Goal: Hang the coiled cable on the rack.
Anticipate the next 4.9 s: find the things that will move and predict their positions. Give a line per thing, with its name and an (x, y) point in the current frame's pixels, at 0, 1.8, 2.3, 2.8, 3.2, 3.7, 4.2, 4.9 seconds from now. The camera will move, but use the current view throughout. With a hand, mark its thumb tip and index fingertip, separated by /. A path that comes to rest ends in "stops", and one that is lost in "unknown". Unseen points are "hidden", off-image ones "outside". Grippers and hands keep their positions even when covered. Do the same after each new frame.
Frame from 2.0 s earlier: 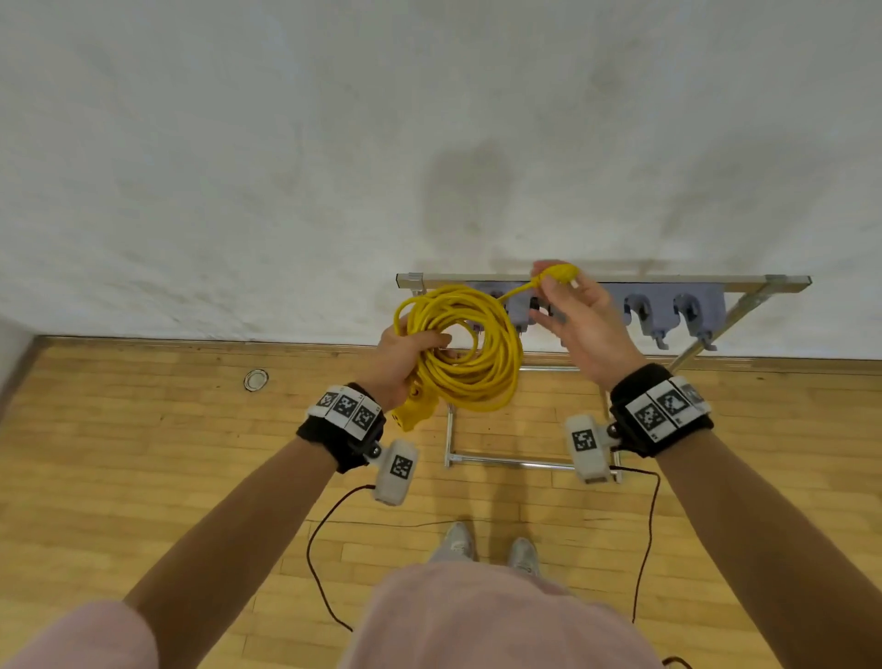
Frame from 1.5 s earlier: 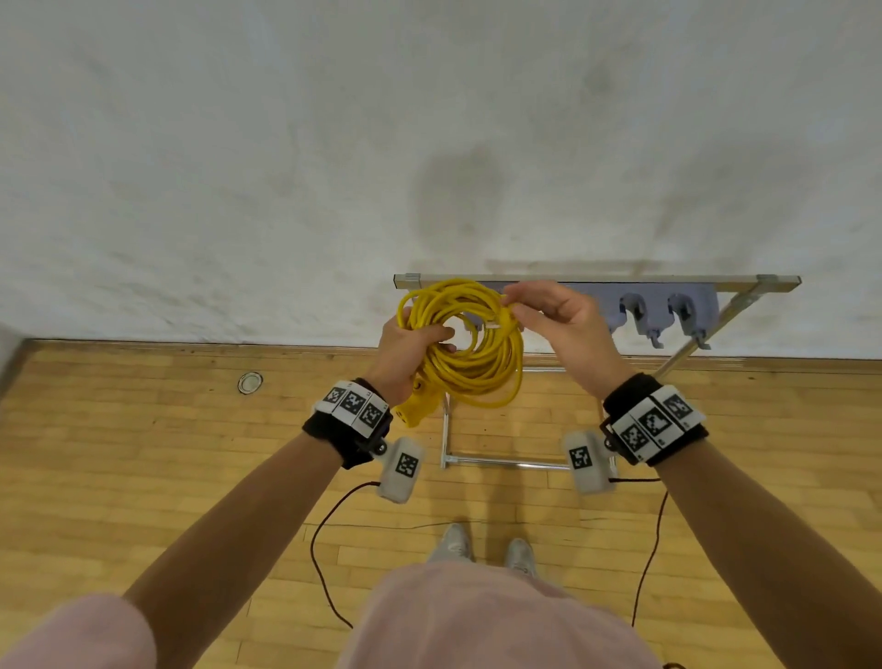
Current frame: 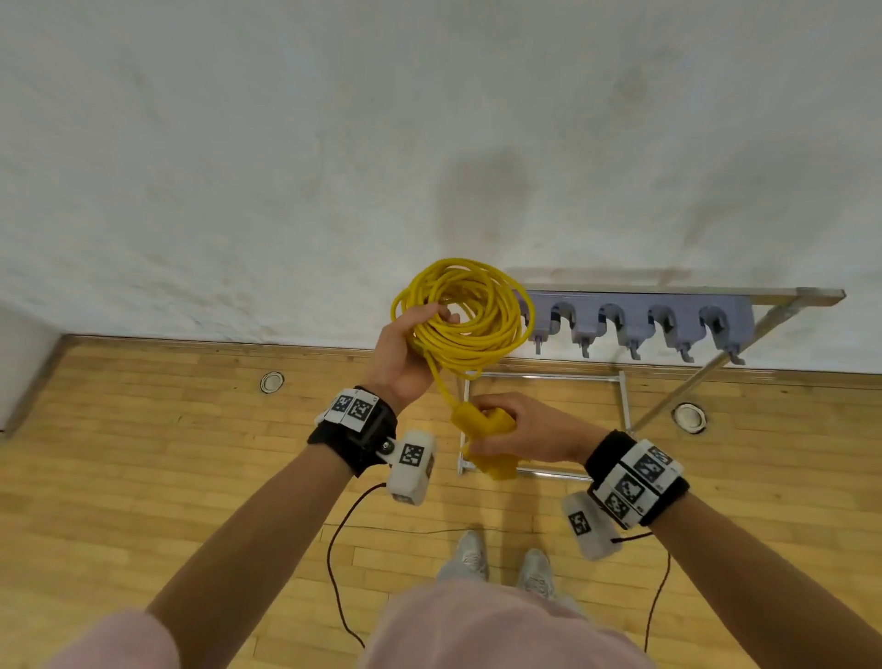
yellow coiled extension cable: (463, 314) (547, 425) (585, 429) (556, 438) (566, 373) (526, 359) (512, 370) (375, 237)
left hand: (440, 308)/(449, 314) (504, 346)/(516, 327) (462, 260)/(461, 269) (437, 209)/(440, 217) (397, 326)/(395, 337) (531, 367)/(517, 326) (511, 360)/(501, 362) (355, 252)/(341, 248)
right hand: (462, 445)/(458, 420) (500, 377)/(494, 357) unknown

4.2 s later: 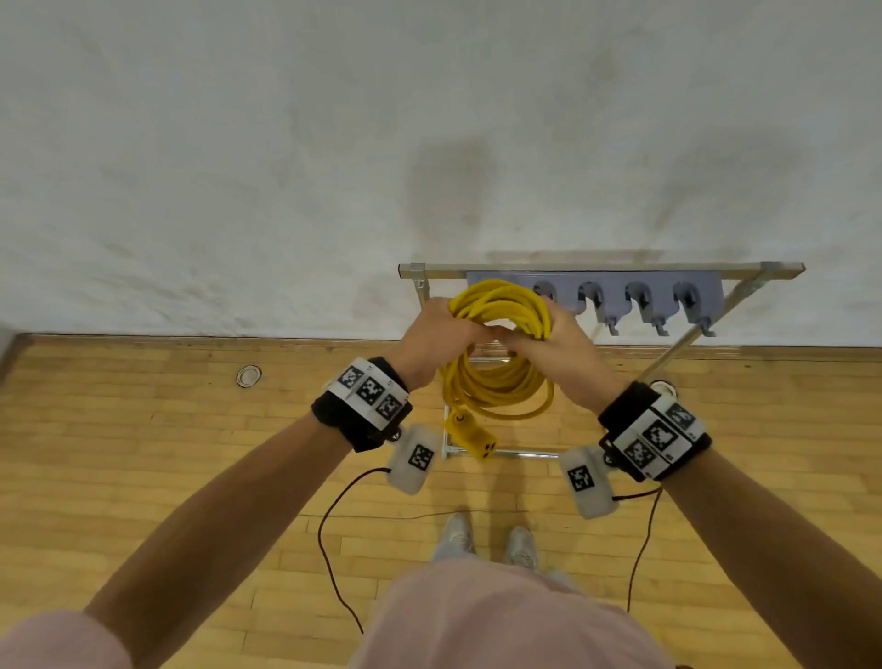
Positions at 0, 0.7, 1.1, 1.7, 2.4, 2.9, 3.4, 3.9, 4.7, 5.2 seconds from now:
yellow coiled extension cable: (499, 345) (358, 213) (372, 287) (446, 309) (455, 301) (462, 288) (485, 304) (448, 283) (462, 304) (481, 310)
left hand: (497, 334)/(488, 337) (337, 229)/(323, 224) (356, 287)/(346, 286) (440, 268)/(430, 303) (458, 264)/(448, 298) (428, 246)/(437, 273) (449, 251)/(466, 289) (428, 267)/(420, 277) (444, 307)/(437, 311) (463, 320)/(459, 321)
right hand: (498, 327)/(505, 310) (503, 369)/(514, 393) (505, 380)/(487, 348) (462, 297)/(472, 294) (458, 311)/(465, 313) (530, 332)/(515, 313) (501, 308)/(468, 311) (498, 331)/(482, 321) (497, 366)/(489, 324) (488, 318)/(498, 293)

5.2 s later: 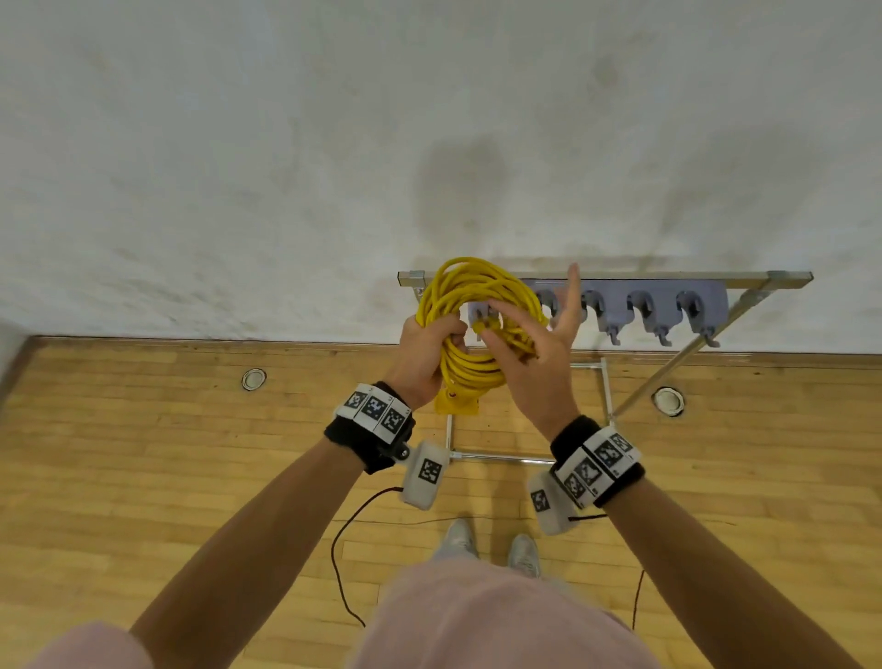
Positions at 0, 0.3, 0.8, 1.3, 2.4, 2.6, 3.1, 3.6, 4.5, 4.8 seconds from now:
yellow coiled extension cable: (477, 321) (474, 330) (514, 334) (505, 331) (497, 335) (493, 337) (501, 337) (526, 344) (537, 349) (538, 348)
left hand: (459, 331)/(454, 332) (457, 341)/(448, 344) (494, 336)/(491, 342) (490, 332)/(477, 343) (494, 340)/(487, 339) (484, 340)/(481, 344) (490, 342)/(484, 345) (508, 354)/(497, 356) (525, 364)/(509, 360) (526, 365)/(512, 363)
right hand: (483, 330)/(493, 305) (477, 332)/(525, 315) (508, 339)/(534, 322) (503, 335)/(531, 315) (510, 340)/(526, 319) (507, 341)/(519, 322) (507, 343)/(514, 320) (530, 347)/(542, 327) (539, 357)/(537, 333) (537, 353)/(541, 336)

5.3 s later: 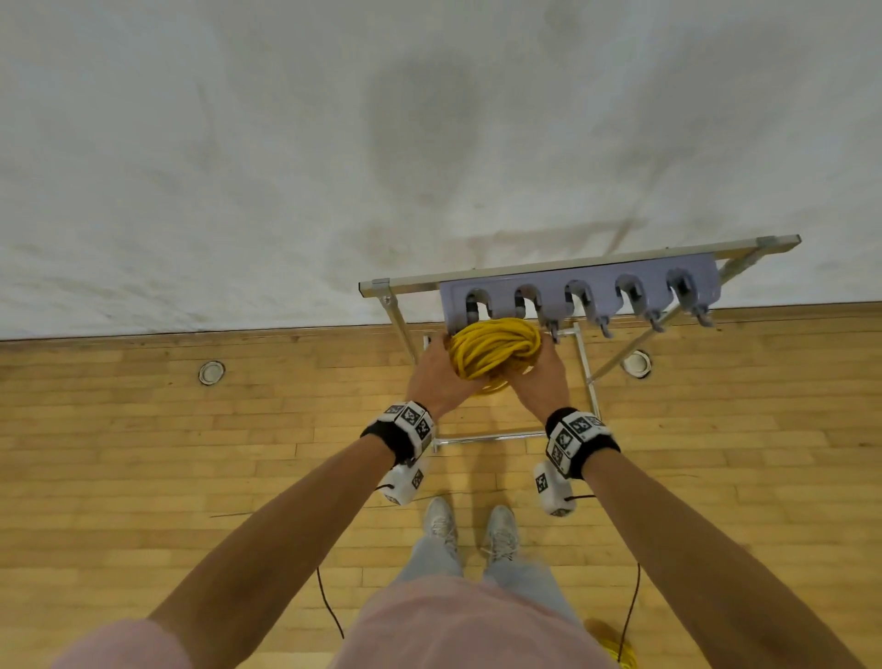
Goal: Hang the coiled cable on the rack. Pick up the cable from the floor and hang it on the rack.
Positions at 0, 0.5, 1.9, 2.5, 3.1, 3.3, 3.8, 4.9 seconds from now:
left hand: (494, 376)/(460, 341) (492, 393)/(454, 337) (494, 396)/(448, 336) (491, 402)/(449, 336) (506, 394)/(476, 327) (552, 437)/(549, 371) (627, 624)/(623, 561) outside/(584, 648)
right hand: (504, 359)/(522, 339) (488, 375)/(523, 333) (501, 378)/(525, 341) (516, 370)/(539, 331) (557, 381)/(563, 344) (598, 450)/(607, 410) outside/(785, 659) outside/(643, 657)

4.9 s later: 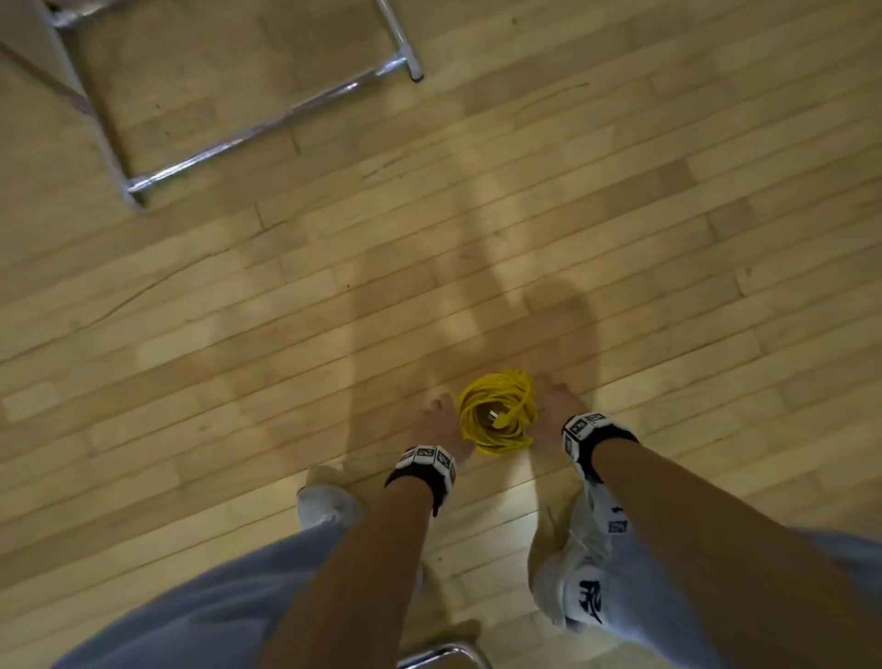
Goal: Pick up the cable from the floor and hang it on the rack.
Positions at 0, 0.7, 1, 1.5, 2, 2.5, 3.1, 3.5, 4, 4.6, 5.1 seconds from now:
yellow coiled extension cable: (498, 411) (505, 409) (506, 404) (569, 337) hidden hidden hidden hidden hidden hidden hidden
left hand: (473, 432)/(443, 393) (481, 397)/(478, 394) (490, 406)/(482, 404) (538, 336)/(508, 282) unknown
right hand: (516, 429)/(541, 371) (517, 408)/(539, 374) (511, 395)/(529, 366) (598, 308)/(606, 197) unknown

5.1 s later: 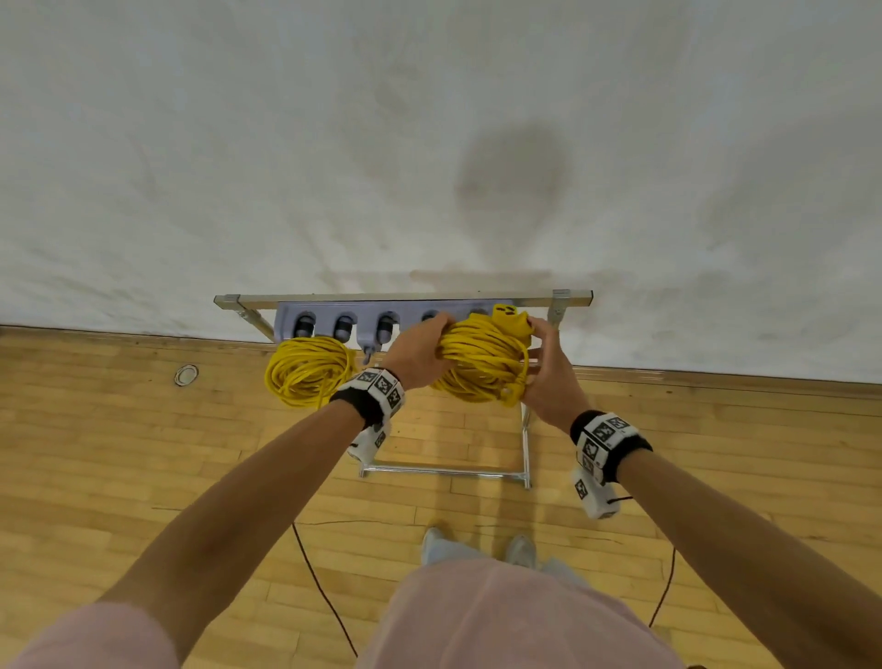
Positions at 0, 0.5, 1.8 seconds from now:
left hand: (454, 355)/(453, 332) (450, 347)/(450, 326) (465, 382)/(455, 317)
right hand: (494, 380)/(526, 323) (494, 376)/(514, 292) (517, 382)/(514, 305)

